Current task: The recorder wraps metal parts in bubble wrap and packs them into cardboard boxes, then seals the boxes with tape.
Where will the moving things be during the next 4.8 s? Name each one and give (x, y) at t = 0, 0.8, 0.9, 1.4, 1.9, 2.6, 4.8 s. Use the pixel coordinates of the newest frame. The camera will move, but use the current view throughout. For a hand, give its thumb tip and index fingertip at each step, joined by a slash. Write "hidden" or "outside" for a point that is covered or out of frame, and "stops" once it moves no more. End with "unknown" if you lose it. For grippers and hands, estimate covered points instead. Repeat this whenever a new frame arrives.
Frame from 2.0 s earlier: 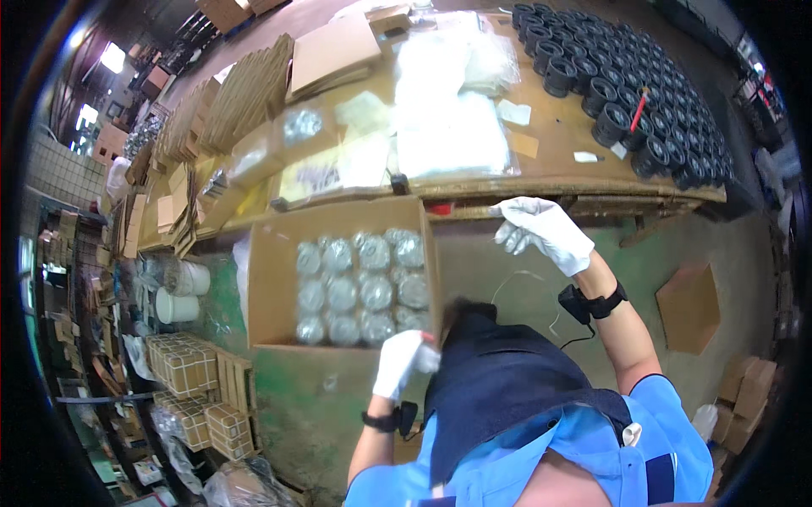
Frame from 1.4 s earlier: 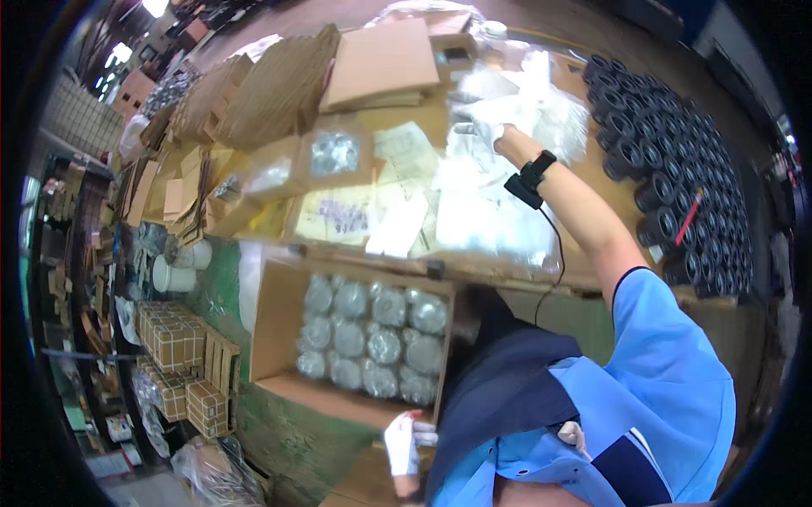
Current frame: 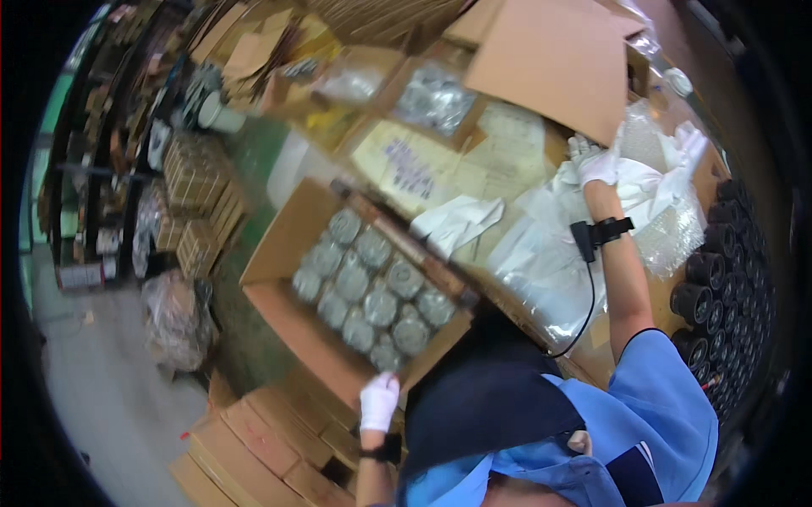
flat cardboard sheet: (552, 61) (337, 342) (340, 343) (359, 302) (350, 316) (350, 316) hidden
left hand: (394, 378)/(394, 376) (339, 403)/(345, 397) (337, 407)/(342, 400) (335, 400)/(340, 394) (325, 333)/(309, 307) (308, 313)/(313, 288) (387, 282)/(385, 253)
right hand: (613, 123)/(598, 122) (450, 308)/(448, 303) (450, 314)/(448, 310) (462, 290)/(479, 270) (426, 352)/(420, 348) (416, 353)/(410, 344) (507, 295)/(510, 300)

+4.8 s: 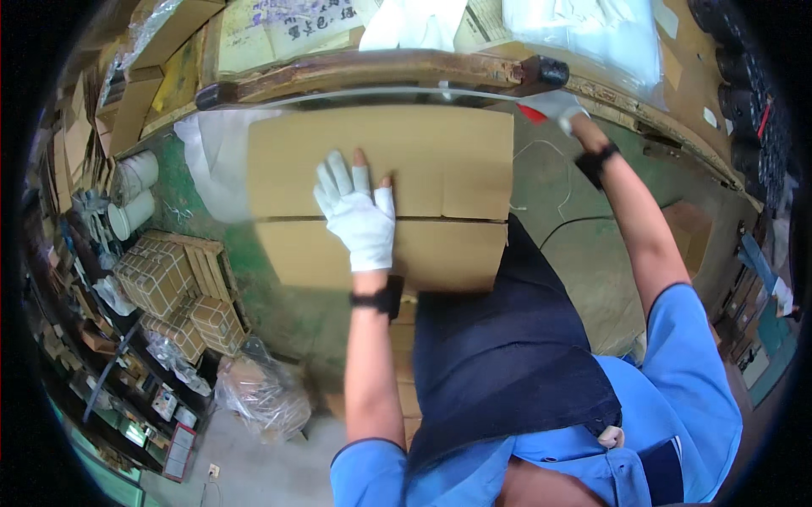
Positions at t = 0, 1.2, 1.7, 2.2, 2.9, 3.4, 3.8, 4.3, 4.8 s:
cardboard box of wrapped metal parts: (383, 203) (430, 161) (460, 149) (415, 172) (419, 154) (419, 154) (415, 161) (423, 170) (421, 208)
red tape dispenser: (533, 112) (410, 199) (329, 181) (588, 224) hidden hidden hidden hidden hidden
left hand: (425, 158)/(393, 123) (320, 176)/(329, 174) (305, 151)/(308, 143) (541, 230)/(548, 200) (431, 261)/(431, 253) (452, 311)/(452, 307) (302, 242)/(290, 228) (326, 68)/(321, 65) (288, 182)/(286, 172)
right hand: (574, 85)/(577, 92) (413, 223)/(444, 211) (313, 199)/(356, 192) (579, 227)/(596, 234) (578, 65)/(585, 66) (567, 60)/(560, 60) (567, 80)/(568, 78) (583, 90)/(566, 90) (523, 108)/(510, 108)

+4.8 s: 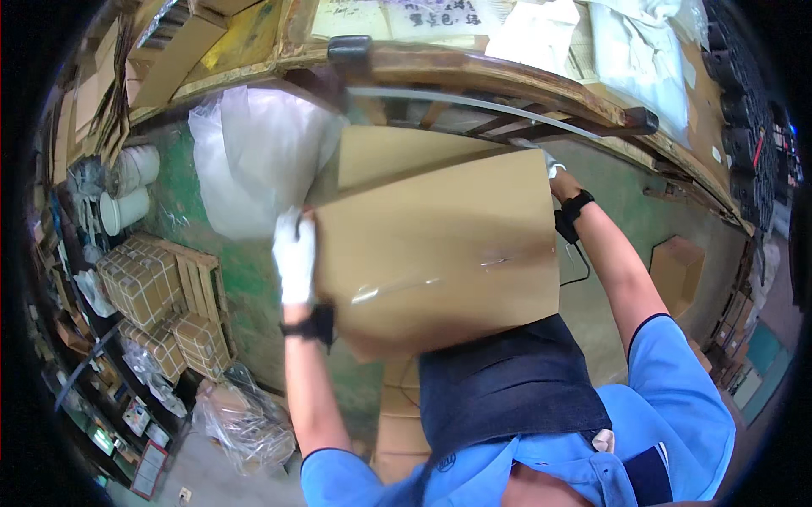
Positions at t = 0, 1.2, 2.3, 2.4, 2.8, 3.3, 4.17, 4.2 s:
cardboard box of wrapped metal parts: (438, 253) (557, 305) (699, 405) (692, 408) (670, 416) (604, 444) (559, 479) (554, 477)
left hand: (301, 221)/(296, 211) (509, 204)/(519, 208) (717, 375)/(708, 380) (707, 390)/(698, 394) (673, 430)/(666, 432) (605, 474)/(602, 473) outside outside
right hand: (530, 154)/(517, 155) (685, 338)/(681, 324) (657, 453)/(659, 449) (650, 456)/(652, 453) (636, 471)/(637, 468) (625, 468)/(622, 470) (609, 494)/(603, 494) (607, 493)/(601, 493)

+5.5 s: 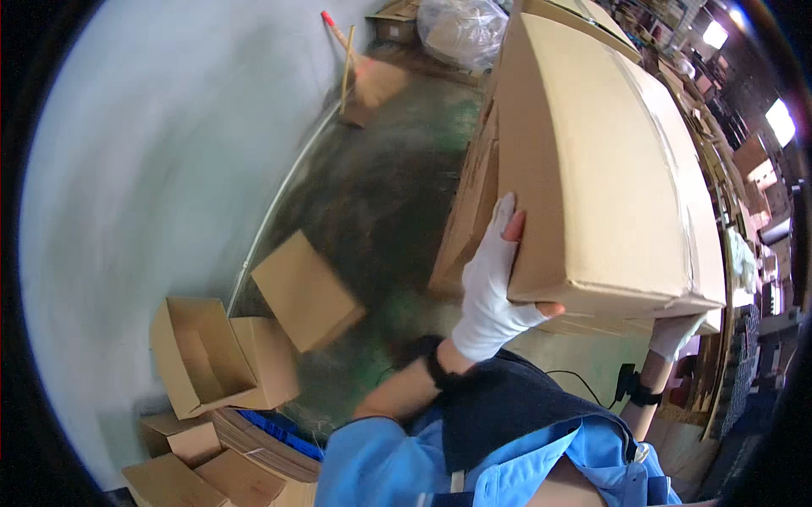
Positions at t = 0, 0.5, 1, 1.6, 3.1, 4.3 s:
cardboard box of wrapped metal parts: (609, 177) (602, 172) (604, 187) (569, 179) (690, 230) (690, 230)
left hand: (568, 308)/(517, 201) (559, 261)/(509, 162) (534, 264)/(490, 180) (489, 217)/(463, 167) (406, 335)/(406, 338) (588, 397)/(581, 389)
right hand: (707, 314)/(693, 294) (703, 300)/(689, 275) (701, 308)/(688, 285) (690, 285)/(681, 262) (479, 493)/(478, 495) (546, 489)/(542, 494)

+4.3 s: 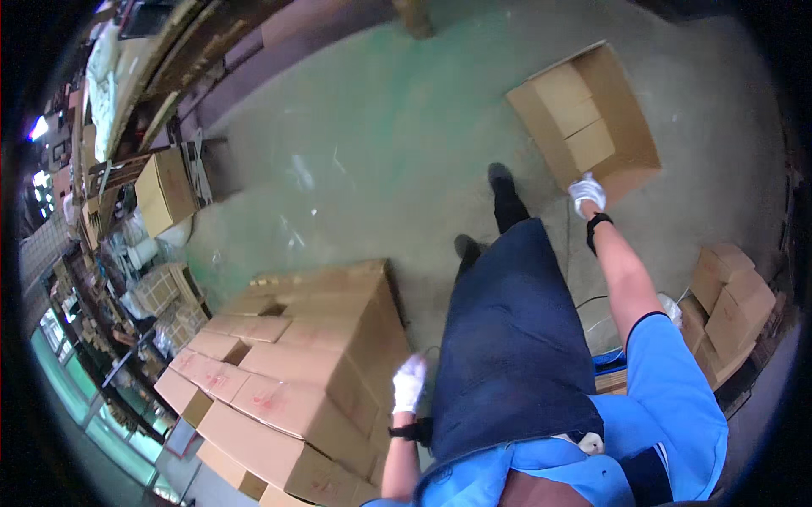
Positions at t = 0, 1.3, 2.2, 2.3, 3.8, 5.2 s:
empty open cardboard box: (584, 123) (171, 250) (107, 233) (110, 230) (121, 212) (121, 212)
flat cardboard sheet: hidden hidden (64, 139) (64, 139) (84, 95) (120, 204)
left hand: (421, 361)/(418, 356) (243, 275)/(246, 265) (120, 256)/(128, 260) (120, 248)/(129, 253) (99, 197)/(99, 191) (145, 324)/(145, 321)
right hand: (577, 185)/(588, 174) (212, 251)/(209, 246) (124, 207)/(129, 198) (129, 202)/(131, 192) (104, 67)/(107, 68) (99, 176)/(105, 172)

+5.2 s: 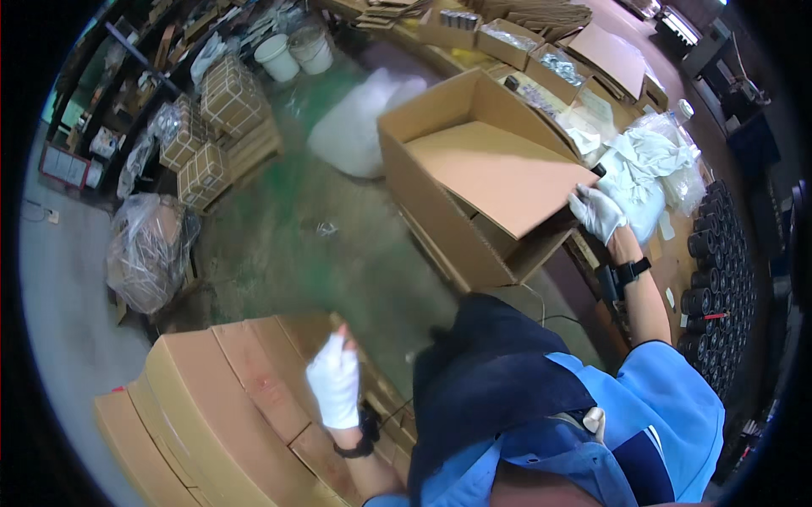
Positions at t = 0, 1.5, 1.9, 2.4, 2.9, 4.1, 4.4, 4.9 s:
flat cardboard sheet: (497, 175) (477, 193) (477, 193) (477, 193) (477, 193) hidden hidden hidden
cardboard grid divider: hidden hidden outside outside outside (455, 111) (491, 131) (472, 168)
left hand: (348, 343)/(343, 329) (370, 53)/(379, 50) (447, 9)/(453, 11) outside outside (447, 44)/(458, 51) (502, 78)/(508, 90) (495, 154)/(494, 161)
right hand: (583, 183)/(576, 185) (392, 121)/(414, 115) (394, 130)/(399, 128) (387, 149)/(384, 150) (385, 151)/(383, 163) (332, 214)/(341, 211) (325, 213)/(333, 211) (344, 203)/(351, 202)

